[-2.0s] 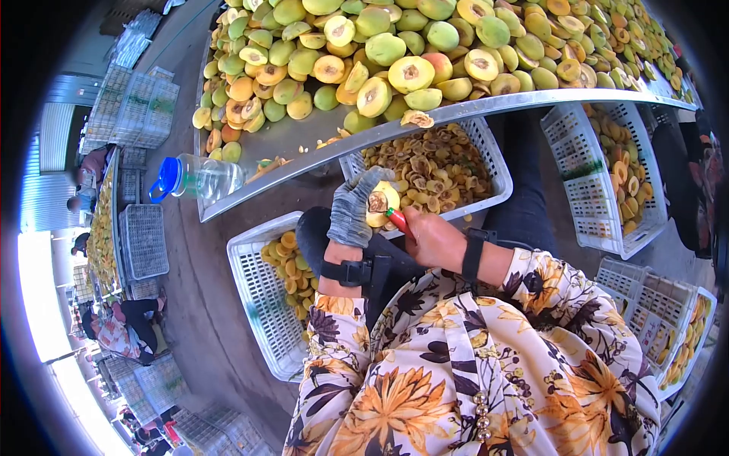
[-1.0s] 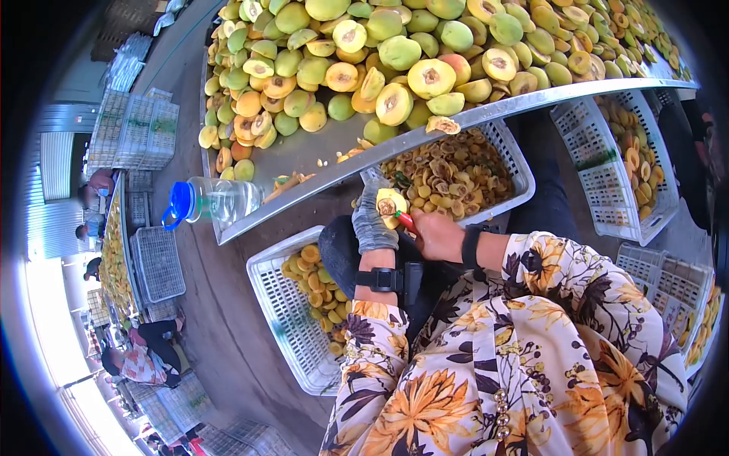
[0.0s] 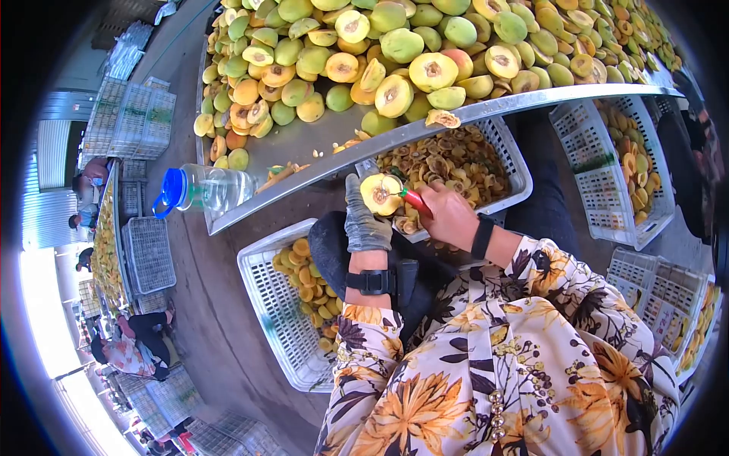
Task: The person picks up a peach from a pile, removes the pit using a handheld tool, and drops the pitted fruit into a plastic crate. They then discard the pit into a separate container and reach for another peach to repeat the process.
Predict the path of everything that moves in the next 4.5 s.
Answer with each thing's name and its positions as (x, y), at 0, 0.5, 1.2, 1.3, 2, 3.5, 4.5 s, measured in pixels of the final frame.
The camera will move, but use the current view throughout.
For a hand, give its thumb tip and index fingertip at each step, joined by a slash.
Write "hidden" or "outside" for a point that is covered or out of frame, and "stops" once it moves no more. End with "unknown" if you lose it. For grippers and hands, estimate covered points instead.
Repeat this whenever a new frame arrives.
red-handled pitting tool: (415, 201) (414, 207) (410, 218) (414, 221) (414, 222) (402, 235) (394, 227)
yellow peach half: (380, 194) (392, 188) (399, 197) (400, 202) (402, 200) (390, 210) (401, 196)
left hand: (352, 175)/(373, 172) (370, 177)/(375, 170) (381, 177)/(382, 172) (384, 175)/(391, 174) (383, 176)/(396, 175) (361, 183)/(389, 181) (371, 169)/(345, 158)
right hand: (423, 212)/(423, 198) (416, 226)/(425, 214) (421, 239)/(416, 224) (426, 242)/(419, 226) (422, 249)/(421, 244) (411, 260)/(405, 253) (401, 254)/(394, 251)

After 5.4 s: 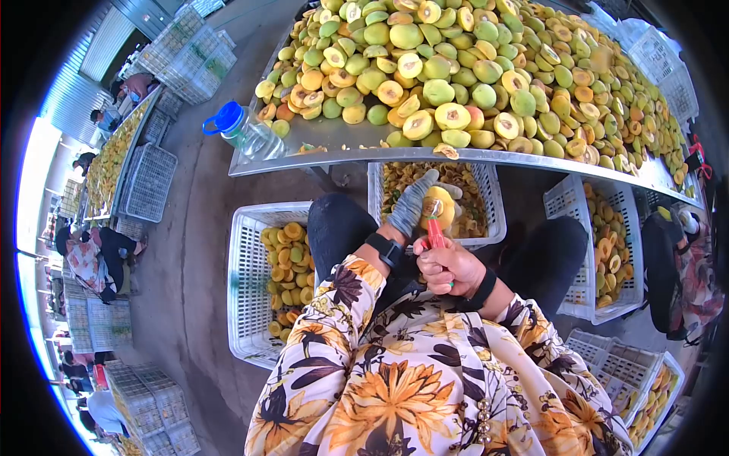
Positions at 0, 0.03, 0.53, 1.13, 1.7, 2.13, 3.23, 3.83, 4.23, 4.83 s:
red-handled pitting tool: (434, 229) (435, 229) (443, 197) (445, 195) (480, 160) (457, 147) (426, 172) (437, 179) (428, 188) (426, 181)
yellow peach half: (437, 207) (438, 206) (409, 179) hidden hidden hidden hidden hidden hidden hidden
yellow-green peach half: (418, 125) (418, 125) (418, 125) (418, 125) (428, 124) (414, 142) (410, 149) (433, 147) (430, 154) (421, 161)
left hand: (436, 171)/(457, 197) (436, 168)/(458, 197) (390, 148)/(418, 160) (307, 185)/(296, 175) (431, 152)/(437, 111) (428, 166)/(410, 132) (389, 126)/(399, 127) (427, 139)/(424, 128) (429, 139)/(426, 131) (418, 133)/(421, 134)
right hand: (424, 258)/(419, 252) (423, 256)/(418, 250) (437, 223)/(434, 216) (441, 210)/(446, 195) (464, 163)/(466, 159) (435, 151)/(435, 156) (420, 189)/(430, 176) (424, 194)/(436, 188) (419, 204)/(427, 194) (421, 201)/(426, 191)

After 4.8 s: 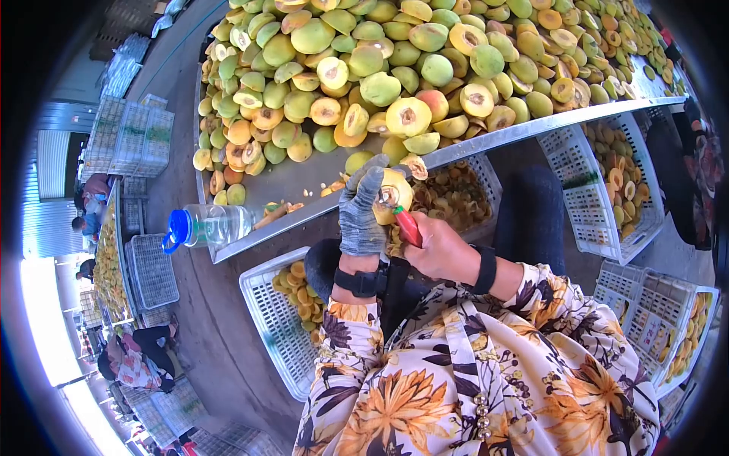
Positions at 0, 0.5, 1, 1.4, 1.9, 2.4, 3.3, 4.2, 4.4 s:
red-handled pitting tool: (404, 221) (397, 227) (390, 232) (394, 224) (427, 210) (449, 206) (410, 187) (407, 222) (409, 211)
yellow-green peach half: (391, 196) (382, 201) (378, 202) (380, 192) (302, 253) hidden hidden hidden hidden
orange-yellow peach half: (355, 120) (355, 120) (355, 120) (355, 120) (355, 120) (359, 113) (369, 189) (387, 203) (386, 190)
left hand: (374, 172)/(379, 161) (373, 179)/(382, 170) (363, 182)/(375, 171) (355, 171)/(374, 171) (306, 237)/(289, 228) (371, 106)/(345, 110) (323, 170)/(358, 158) (384, 152)/(405, 178) (358, 153)/(395, 161)
right hand: (406, 247)/(408, 232) (404, 255)/(401, 245) (398, 264)/(393, 257) (399, 264)/(390, 258) (434, 226)/(433, 212) (443, 229)/(447, 209) (393, 209)/(406, 185) (416, 242)/(415, 228) (415, 234)/(411, 221)

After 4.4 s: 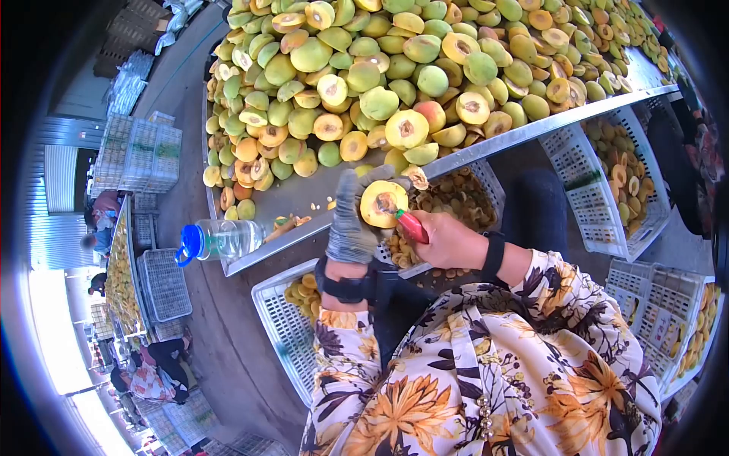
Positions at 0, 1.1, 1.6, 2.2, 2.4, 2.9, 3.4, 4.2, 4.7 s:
red-handled pitting tool: (409, 222) (409, 241) (403, 255) (418, 238) (431, 247) (431, 250) (426, 189) (411, 238) (405, 251)
orange-yellow peach half: (384, 204) (389, 227) (392, 236) (358, 231) (307, 286) hidden hidden hidden hidden
golden peach half: (354, 146) (354, 146) (354, 146) (354, 146) (354, 146) (357, 136) (404, 199) (391, 218) (388, 237)
left hand: (355, 170)/(392, 175) (361, 187)/(394, 192) (380, 202)/(397, 209) (326, 210)/(349, 205) (301, 261)/(295, 250) (372, 153)/(353, 127) (404, 214)/(396, 183) (384, 214)/(377, 195) (378, 209)/(387, 208)
right hand: (415, 245)/(411, 232) (424, 261)/(419, 247) (415, 275)/(410, 269) (433, 261)/(418, 252) (451, 256)/(441, 243) (438, 258)/(434, 245) (407, 208)/(407, 207) (413, 254)/(422, 243) (420, 266)/(414, 254)

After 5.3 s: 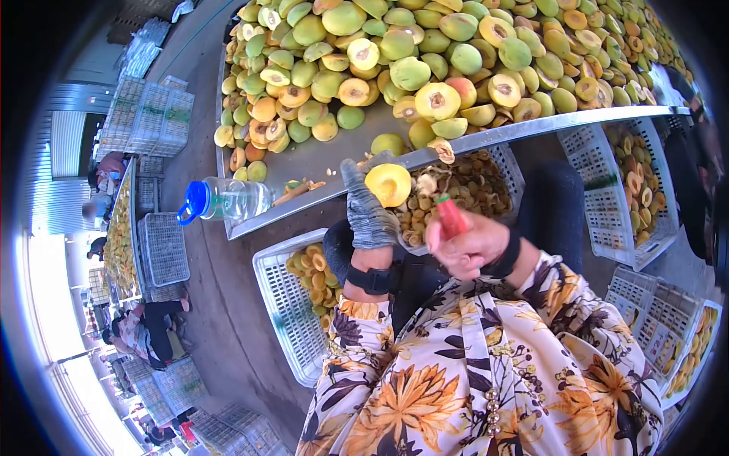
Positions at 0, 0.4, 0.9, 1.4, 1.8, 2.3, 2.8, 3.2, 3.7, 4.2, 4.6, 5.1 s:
red-handled pitting tool: (448, 213) (439, 222) (465, 221) (447, 140) (437, 173) (446, 209) (438, 222) (432, 225) (454, 215) (511, 164) (474, 139) (462, 194)
orange peach half: (354, 92) (354, 92) (355, 83) (392, 129) (410, 181) (430, 187) (421, 199) (423, 196) hidden hidden hidden hidden
large pale yellow peach half: (437, 101) (437, 101) (437, 101) (437, 101) (437, 101) (437, 101) (437, 101) (437, 101) (437, 101) (441, 100) (433, 152) (442, 171)
left hand: (346, 163)/(384, 157) (309, 239)/(301, 229) (368, 92)/(346, 72) (398, 123)/(380, 129) (381, 156)/(407, 148) (406, 165)/(422, 160) (403, 166)/(424, 168) (398, 158)/(422, 172) (310, 222)/(304, 219) (450, 96)/(426, 87) (426, 147)/(418, 130) (416, 159)/(423, 143)
right hand: (441, 251)/(435, 247) (451, 229)/(454, 222) (476, 230)/(477, 220) (431, 162)/(444, 134) (426, 191)/(434, 176) (449, 227)/(455, 213) (444, 242)/(442, 230) (432, 264)/(423, 260) (458, 231)/(461, 222) (495, 181)/(499, 163) (449, 156)/(448, 151) (458, 212)/(468, 197)

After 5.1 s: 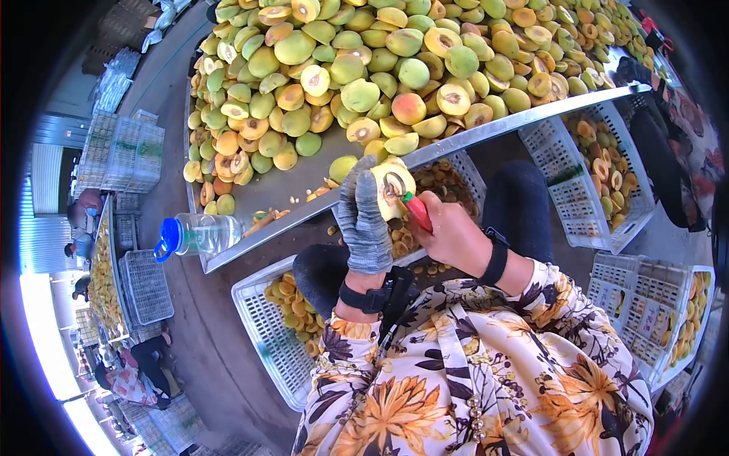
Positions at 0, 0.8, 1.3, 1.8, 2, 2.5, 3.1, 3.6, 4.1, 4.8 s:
red-handled pitting tool: (415, 207) (400, 235) (393, 245) (387, 245) (386, 243) (403, 218) (409, 232) (436, 230) (422, 221) (434, 198)
large pale yellow peach half: (391, 188) (381, 216) (381, 221) (380, 219) (379, 218) (364, 217) hidden hidden hidden hidden
green-skinned peach half: (344, 169) (344, 169) (344, 169) (344, 169) (344, 169) (344, 169) (344, 169) (344, 169) (344, 169) (330, 161)
left hand: (363, 180)/(371, 163) (364, 190)/(373, 183) (376, 196)/(381, 193) (360, 191)/(379, 191) (356, 190)/(376, 191) (344, 194)/(348, 190) (277, 311)/(268, 311) (419, 215)/(417, 197) (405, 207)/(390, 192) (341, 160)/(325, 149)
right hand: (414, 226)/(422, 209) (408, 253)/(407, 242) (399, 269)/(398, 264) (390, 276)/(388, 273) (387, 276)/(385, 274) (401, 255)/(391, 249) (418, 246)/(422, 232) (442, 241)/(438, 230) (433, 224)/(435, 222) (431, 213)/(436, 184)

